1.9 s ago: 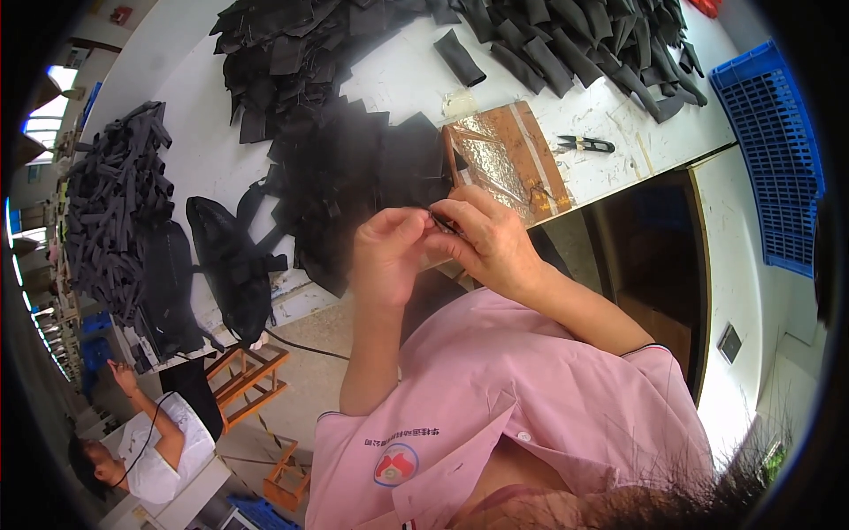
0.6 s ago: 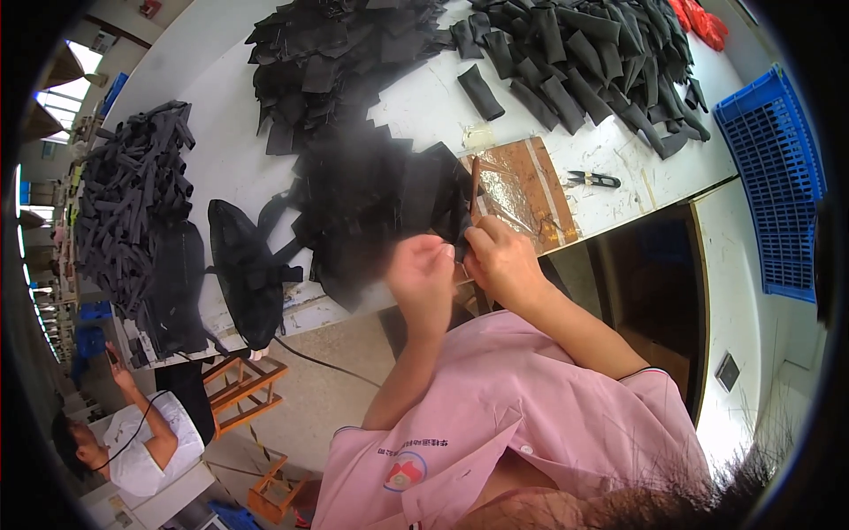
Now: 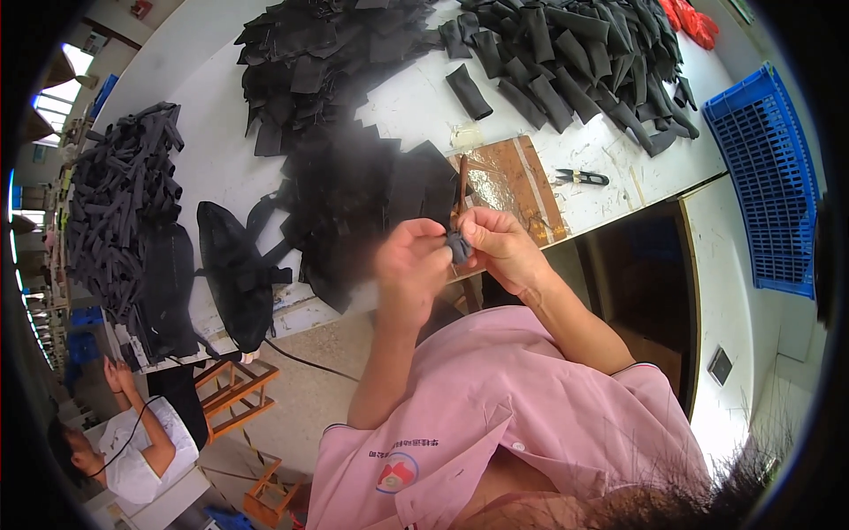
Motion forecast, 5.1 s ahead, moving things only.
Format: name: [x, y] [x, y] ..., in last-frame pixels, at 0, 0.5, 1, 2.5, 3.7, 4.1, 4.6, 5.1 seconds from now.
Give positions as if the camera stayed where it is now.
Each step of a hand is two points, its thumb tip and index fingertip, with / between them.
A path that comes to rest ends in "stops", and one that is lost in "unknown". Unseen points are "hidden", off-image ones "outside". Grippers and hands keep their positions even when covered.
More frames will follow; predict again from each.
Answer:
black fabric sleeve: [456, 245] [460, 237] [478, 354] [470, 180] [438, 187] [444, 187] hidden hidden
left hand: [448, 251]/[440, 224] [458, 245]/[454, 226] [464, 347]/[489, 299] [454, 181]/[458, 166] [389, 177]/[404, 162] [408, 171]/[419, 164] [445, 257]/[442, 227] [449, 242]/[450, 244]
right hand: [462, 222]/[466, 238] [475, 237]/[480, 237] [501, 252]/[499, 256] [474, 156]/[473, 165] [453, 207]/[482, 204] [449, 212]/[481, 212] [522, 182]/[506, 212] [460, 261]/[464, 241]

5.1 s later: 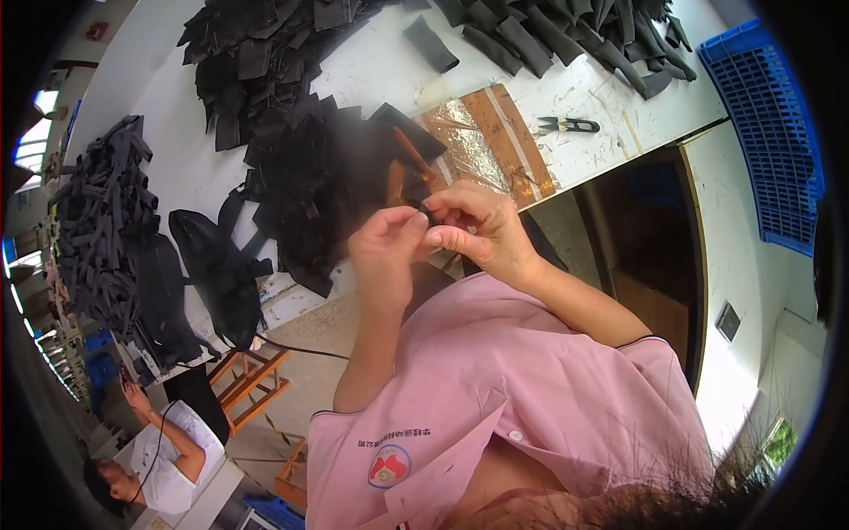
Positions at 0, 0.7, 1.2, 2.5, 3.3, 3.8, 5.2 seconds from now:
black fabric sleeve: [426, 212] [413, 216] [425, 216] [409, 151] [414, 166] [400, 151] [388, 164]
left hand: [418, 213]/[420, 215] [395, 219]/[388, 206] [432, 229]/[409, 197] [381, 150]/[394, 126] [399, 169]/[395, 143] [372, 146]/[379, 139] [333, 172]/[336, 151]
right hand: [430, 234]/[435, 211] [428, 209]/[431, 222] [438, 203]/[442, 211] [420, 122]/[425, 155] [403, 144]/[421, 163] [427, 127]/[432, 114] [413, 177]/[441, 167]

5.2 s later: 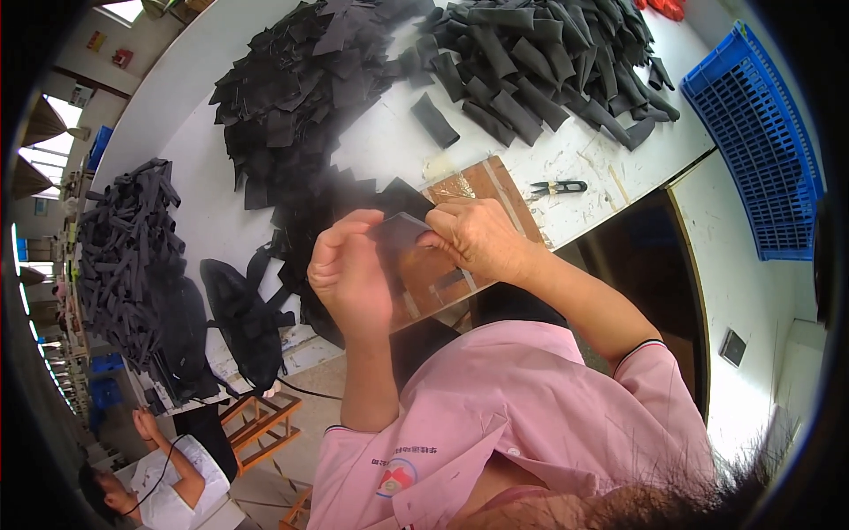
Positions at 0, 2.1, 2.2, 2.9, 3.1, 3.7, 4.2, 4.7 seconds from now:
black fabric sleeve: [401, 199] [419, 334] [419, 333] [433, 272] [422, 288] [422, 284] [433, 298] [370, 262]
left hand: [358, 241]/[360, 224] [399, 321]/[408, 307] [397, 321]/[409, 306] [428, 305]/[423, 299] [416, 301]/[409, 299] [418, 291]/[404, 274] [433, 297]/[425, 282] [337, 234]/[353, 219]
right hand: [422, 244]/[445, 235] [436, 323]/[436, 308] [438, 321]/[439, 308] [431, 319]/[439, 291] [433, 302]/[437, 288] [437, 281]/[443, 294] [436, 286]/[443, 281] [398, 205]/[419, 224]

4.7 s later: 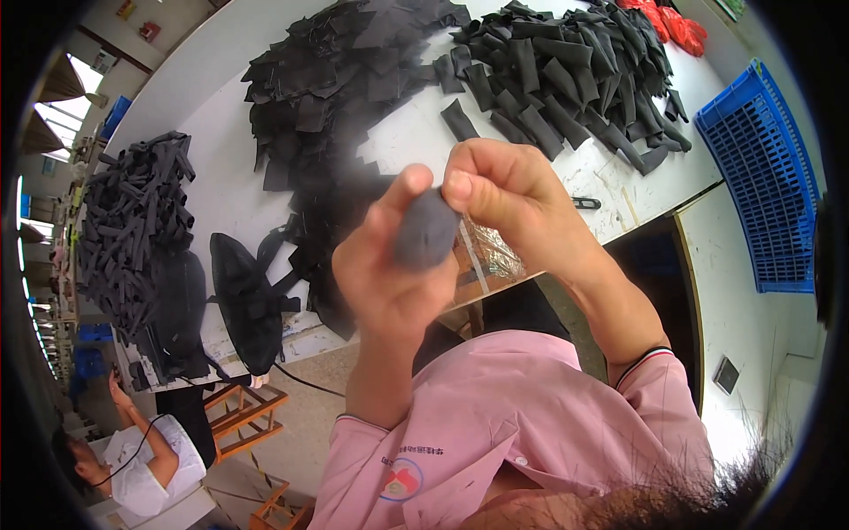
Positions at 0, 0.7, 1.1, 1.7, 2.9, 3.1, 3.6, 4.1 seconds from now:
black fabric sleeve: [426, 231] [440, 211] [458, 211] [427, 220] hidden hidden hidden hidden
black fabric sleeve: hidden hidden hidden hidden hidden hidden [412, 270] [421, 254]
left hand: [387, 204]/[410, 188] [424, 222]/[423, 210] [476, 222]/[471, 210] [381, 217]/[397, 205] [400, 259]/[401, 254] [398, 259]/[401, 255] [406, 258]/[410, 248] [411, 252]/[410, 250]
right hand: [450, 185]/[462, 209] [460, 227]/[472, 209] [462, 235]/[475, 231] [452, 237]/[472, 229] [476, 247]/[475, 278] [472, 254]/[469, 282] [468, 259]/[469, 285] [456, 271]/[461, 273]

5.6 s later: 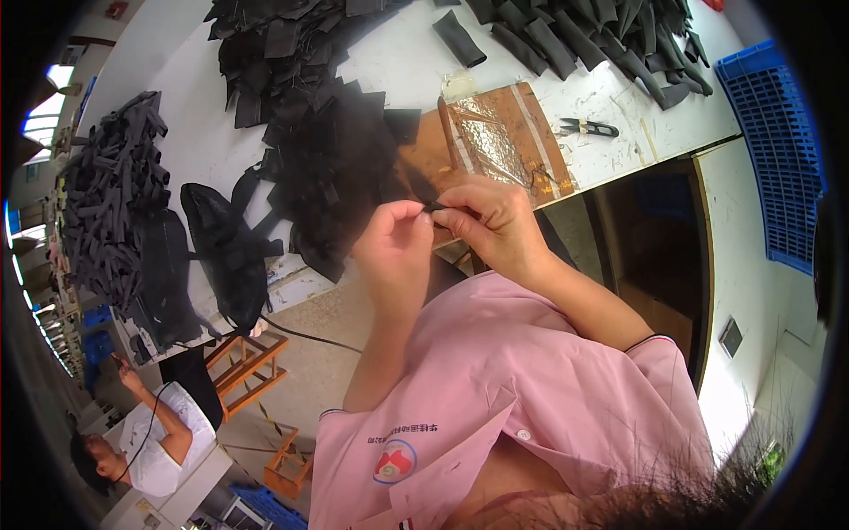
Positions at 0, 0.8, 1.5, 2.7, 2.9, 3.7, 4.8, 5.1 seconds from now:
black fabric sleeve: [426, 199] [441, 211] [449, 183] [437, 151] [445, 138] [447, 131] [428, 144] hidden
left hand: [423, 216]/[419, 212] [424, 217]/[412, 198] [410, 156]/[395, 137] [416, 156]/[417, 133] [418, 143]/[412, 121] [483, 144]/[474, 132] [404, 130]/[408, 117] [394, 130]/[390, 116]
right hand: [439, 224]/[445, 212] [449, 194]/[451, 209] [448, 141]/[463, 151] [444, 122]/[454, 154] [455, 110]/[459, 129] [454, 161]/[460, 157] [442, 172]/[472, 164] outside/[482, 16]

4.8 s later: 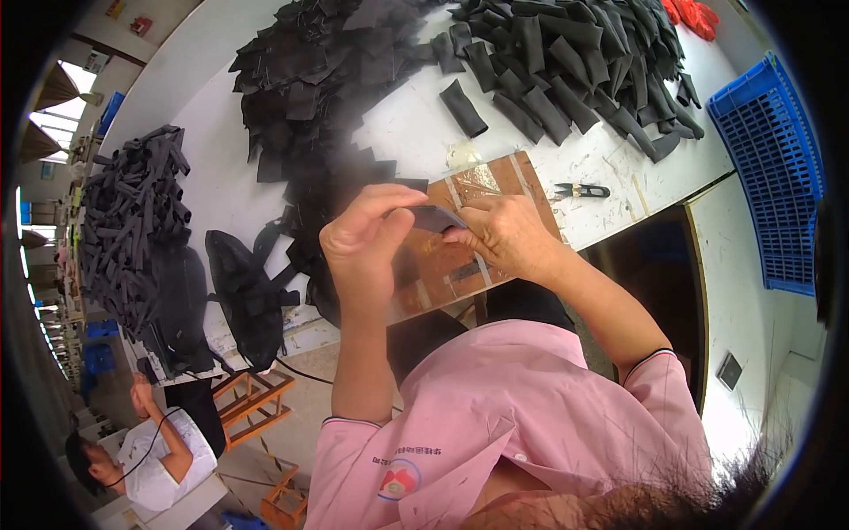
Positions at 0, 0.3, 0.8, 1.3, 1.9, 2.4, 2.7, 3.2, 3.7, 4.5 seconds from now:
black fabric sleeve: [409, 185] [409, 185] [409, 183] [454, 310] [452, 262] [424, 248] [440, 256] [454, 316] [441, 260] [433, 215]
left hand: [413, 212]/[417, 198] [405, 197]/[401, 183] [407, 192]/[404, 187] [428, 304]/[434, 294] [435, 292]/[432, 284] [428, 276]/[412, 265] [430, 276]/[424, 263] [443, 310]/[441, 277] [419, 246]/[420, 224] [416, 218]/[421, 205]
right hand: [446, 241]/[473, 232] [514, 59]/[483, 100] [480, 245]/[487, 261] [455, 312]/[460, 298] [459, 288]/[470, 256] [453, 276]/[456, 264] [451, 273]/[453, 281] [464, 275]/[465, 287] [452, 241]/[463, 238] [449, 232]/[460, 205]

